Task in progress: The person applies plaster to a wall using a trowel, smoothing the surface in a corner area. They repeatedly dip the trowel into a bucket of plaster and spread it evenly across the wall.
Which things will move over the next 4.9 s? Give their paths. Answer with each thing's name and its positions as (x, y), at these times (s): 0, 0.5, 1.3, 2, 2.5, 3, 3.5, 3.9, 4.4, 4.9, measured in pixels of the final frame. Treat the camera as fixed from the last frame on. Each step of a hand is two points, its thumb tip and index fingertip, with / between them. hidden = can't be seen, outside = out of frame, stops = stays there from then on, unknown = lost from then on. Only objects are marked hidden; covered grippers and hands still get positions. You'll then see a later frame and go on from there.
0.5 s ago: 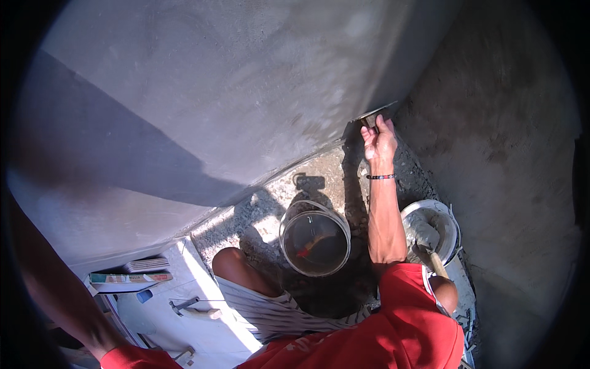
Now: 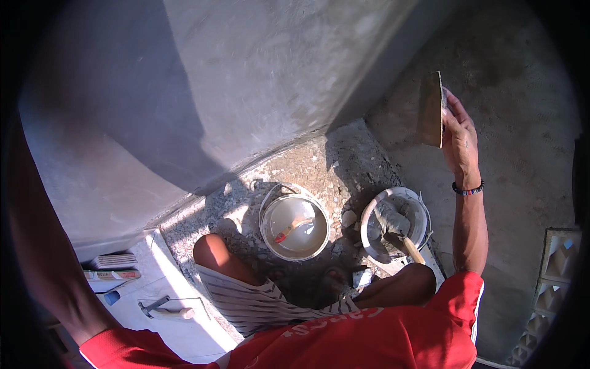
rectangular wooden plastering float: (431, 109) (389, 196) (398, 230) (433, 235) (437, 240) (432, 237) (407, 234) (407, 238) (418, 248) (446, 246)
right hand: (441, 108)/(440, 91) (397, 191)/(394, 184) (401, 220)/(400, 222) (439, 236)/(438, 228) (444, 241)/(442, 233) (437, 243)/(435, 234) (411, 240)/(408, 231) (412, 239)/(409, 227) (425, 249)/(423, 236) (450, 252)/(448, 241)

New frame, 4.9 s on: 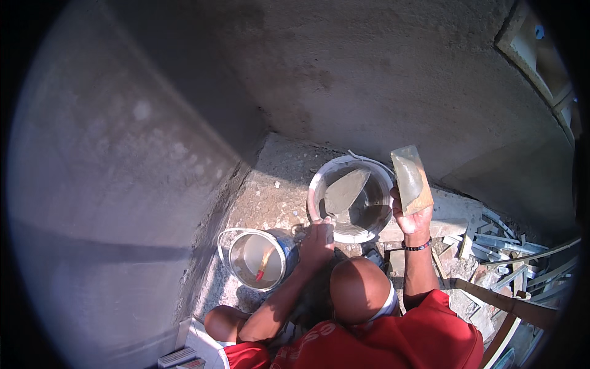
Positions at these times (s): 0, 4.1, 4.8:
rectangular wooden plastering float: (411, 180) (269, 144) (279, 150)
right hand: (421, 182)/(409, 173) (270, 142)/(278, 136) (282, 150)/(291, 145)

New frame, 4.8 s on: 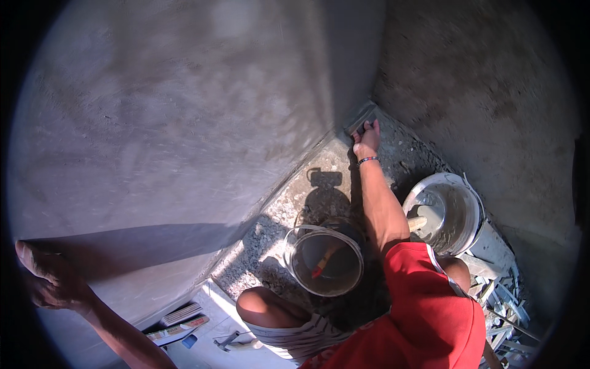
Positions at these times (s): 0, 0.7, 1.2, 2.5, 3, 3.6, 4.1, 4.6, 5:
rectangular wooden plastering float: (360, 120) (372, 86) (355, 128) (342, 138) (367, 124) (343, 133) (346, 100) (354, 138) (353, 125)
left hand: (29, 243)/(27, 241) (31, 231)/(38, 244) (32, 243)/(26, 233) unknown
right hand: (366, 122)/(375, 119) (380, 94)/(389, 81) (362, 130)/(369, 125) (346, 136)/(353, 132) (372, 133)/(379, 126) (349, 135)/(358, 130) (357, 107)/(365, 91) (362, 139)/(366, 135) (358, 126)/(363, 120)

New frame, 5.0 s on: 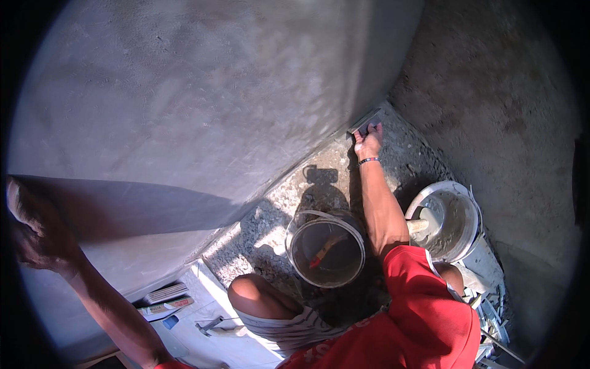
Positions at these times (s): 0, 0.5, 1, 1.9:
rectangular wooden plastering float: (366, 123) (388, 117) (350, 143) (362, 118)
left hand: (26, 190)/(21, 200) (27, 176)/(25, 187) (25, 179)/(18, 182) unknown
right hand: (371, 124)/(377, 119) (390, 124)/(395, 109) (356, 142)/(359, 136) (365, 124)/(375, 114)

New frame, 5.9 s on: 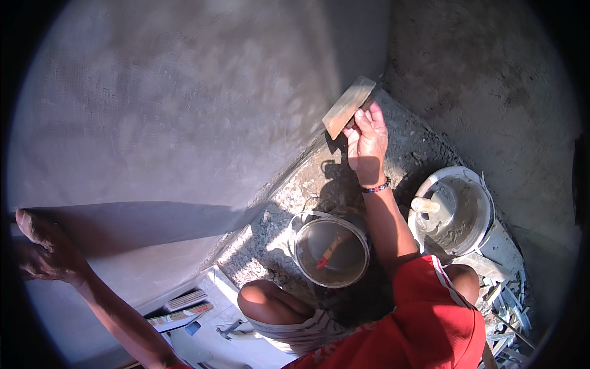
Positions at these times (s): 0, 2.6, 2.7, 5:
rectangular wooden plastering float: (348, 107) (343, 144) (349, 138) (348, 139)
left hand: (33, 213)/(25, 224) (30, 209)/(20, 209) (34, 211)/(19, 211) unknown
right hand: (359, 111)/(363, 98) (349, 148)/(349, 132) (357, 138)/(358, 128) (355, 137)/(358, 129)

